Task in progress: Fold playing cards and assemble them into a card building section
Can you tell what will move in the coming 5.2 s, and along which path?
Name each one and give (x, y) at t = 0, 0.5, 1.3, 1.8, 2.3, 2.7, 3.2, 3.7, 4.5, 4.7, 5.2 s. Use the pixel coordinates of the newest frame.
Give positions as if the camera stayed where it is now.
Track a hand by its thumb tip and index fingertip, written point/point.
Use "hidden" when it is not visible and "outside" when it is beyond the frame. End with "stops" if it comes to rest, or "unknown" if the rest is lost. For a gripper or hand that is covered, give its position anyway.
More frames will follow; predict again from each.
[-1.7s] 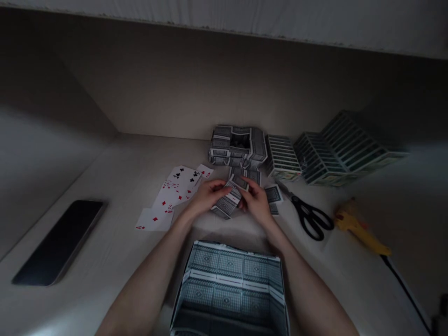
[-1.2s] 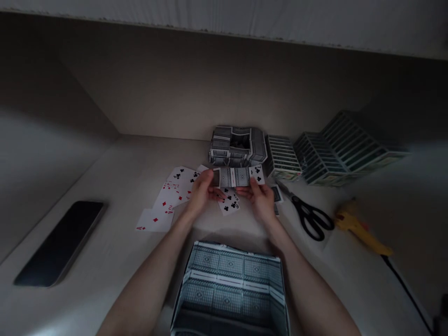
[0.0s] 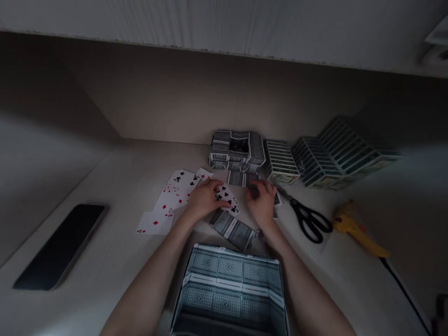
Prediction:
clubs playing card: (221, 193) (221, 193) (221, 193) (221, 193) (221, 193) (221, 193) (218, 189) (212, 178) (207, 179) (204, 178) (209, 178)
left hand: (231, 205)/(223, 187) (228, 197)/(221, 192) (227, 202)/(220, 193) (225, 207)/(220, 189) (231, 207)/(227, 189) (228, 201)/(228, 187) (219, 186)/(220, 186) (209, 179)/(211, 179) (203, 177)/(191, 164) (200, 175)/(191, 165) (202, 174)/(199, 171)
right hand: (248, 190)/(249, 184) (239, 193)/(253, 179) (241, 192)/(250, 179) (243, 191)/(255, 176) (260, 181)/(252, 189) (254, 181)/(253, 192) (256, 180)/(253, 189) (260, 180)/(256, 185) (247, 188)/(253, 179) (247, 187)/(253, 177) (252, 185)/(255, 181)

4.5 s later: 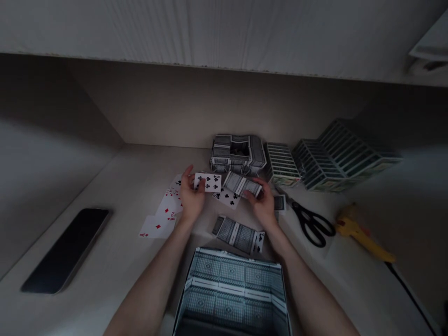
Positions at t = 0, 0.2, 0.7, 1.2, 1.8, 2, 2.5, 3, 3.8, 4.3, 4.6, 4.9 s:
left hand: (204, 180)/(193, 168) (202, 179)/(192, 169) (204, 177)/(200, 175) (204, 178)/(201, 175) (199, 175)/(197, 175) (199, 175)/(198, 175) (199, 176)/(197, 176) (201, 176)/(199, 177) (204, 178)/(202, 178) (205, 179)/(203, 178) (202, 177)/(200, 177) (207, 178)/(204, 177)
right hand: (248, 191)/(254, 182) (248, 190)/(254, 180) (253, 188)/(256, 184) (257, 187)/(257, 179) (251, 187)/(255, 200) (251, 187)/(255, 200) (251, 187)/(255, 201) (250, 187)/(254, 202) (253, 186)/(251, 190) (259, 186)/(251, 187) (254, 190)/(255, 181) (250, 191)/(256, 178)

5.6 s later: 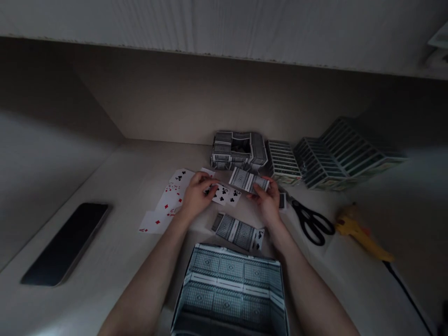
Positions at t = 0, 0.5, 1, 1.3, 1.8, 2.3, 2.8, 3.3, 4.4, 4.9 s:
folded card strip with spade ends: (238, 232) (239, 235) (236, 203) (230, 208) (234, 218) stops
clubs playing card: (218, 193) (218, 192) (218, 192) (218, 192) (218, 192) (216, 193) (221, 194) (216, 188) (210, 184) (214, 185)
left hand: (216, 187)/(219, 182) (225, 224)/(215, 227) (212, 197)/(212, 194) (209, 203)/(212, 192) (208, 185)/(200, 180) (219, 196)/(206, 179) (223, 198)/(214, 191) (213, 186)/(214, 181) (210, 185)/(209, 180) (207, 183)/(206, 179)
right hand: (257, 186)/(263, 179) (254, 186)/(260, 178) (258, 183)/(262, 179) (253, 185)/(260, 178) (249, 186)/(256, 178) (248, 187)/(254, 178) (249, 187)/(253, 178) (251, 185)/(255, 178) (249, 188)/(253, 181) (248, 189)/(253, 182)

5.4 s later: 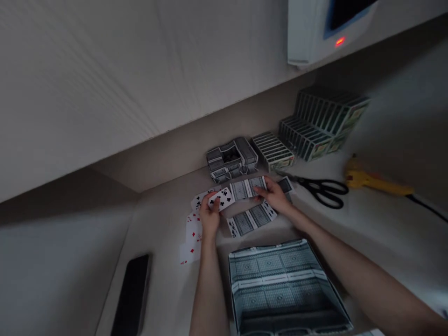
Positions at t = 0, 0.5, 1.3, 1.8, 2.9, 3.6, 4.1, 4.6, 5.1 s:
left hand: (219, 198)/(217, 194) (218, 199)/(217, 194) (214, 197)/(213, 193) (217, 199)/(217, 195) (221, 199)/(220, 198) (220, 199)/(219, 195) (226, 202)/(222, 193) (226, 200)/(228, 194) (223, 195)/(228, 199)

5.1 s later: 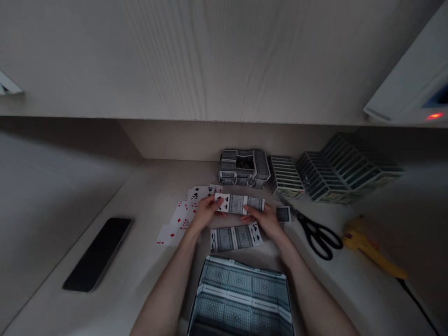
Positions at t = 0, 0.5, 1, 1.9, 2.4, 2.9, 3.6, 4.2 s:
folded gray patterned card strip: (246, 205) (247, 206) (235, 192) (240, 199) (243, 203) (239, 205) stops
clubs playing card: (222, 203) (223, 204) (210, 194) hidden hidden hidden hidden hidden
clubs playing card: hidden hidden (237, 206) (243, 209) (242, 194) (257, 188) (255, 194) (252, 195)
left hand: (223, 197)/(225, 202) (227, 203)/(228, 206) (219, 195)/(218, 197) (223, 206)/(226, 199) (225, 208)/(230, 202) (220, 204)/(221, 207) (225, 203)/(230, 202) (227, 203)/(231, 203)
right hand: (246, 207)/(246, 208) (245, 208)/(246, 209) (263, 198)/(252, 202) (242, 214)/(245, 203) (248, 209)/(248, 208) (267, 197)/(261, 197) (255, 201)/(258, 197) (250, 204)/(254, 199)

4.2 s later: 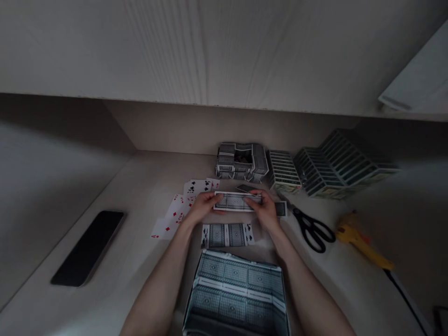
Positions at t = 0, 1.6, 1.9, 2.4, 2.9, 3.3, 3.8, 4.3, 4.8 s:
folded gray patterned card strip: (237, 202) (229, 196) (224, 192) (221, 189) (218, 190) (218, 188) (219, 189) (221, 189) (223, 190)
clubs playing card: (249, 189) hidden (259, 188) (257, 189) (254, 190) (254, 189) (254, 190) stops
left hand: (224, 197)/(228, 197) (211, 187)/(216, 188) (206, 185)/(210, 186) (202, 184)/(207, 183) (200, 184)/(205, 187) (200, 183)/(204, 186) (201, 183)/(204, 186) (207, 187)/(206, 185) (213, 192)/(208, 185)

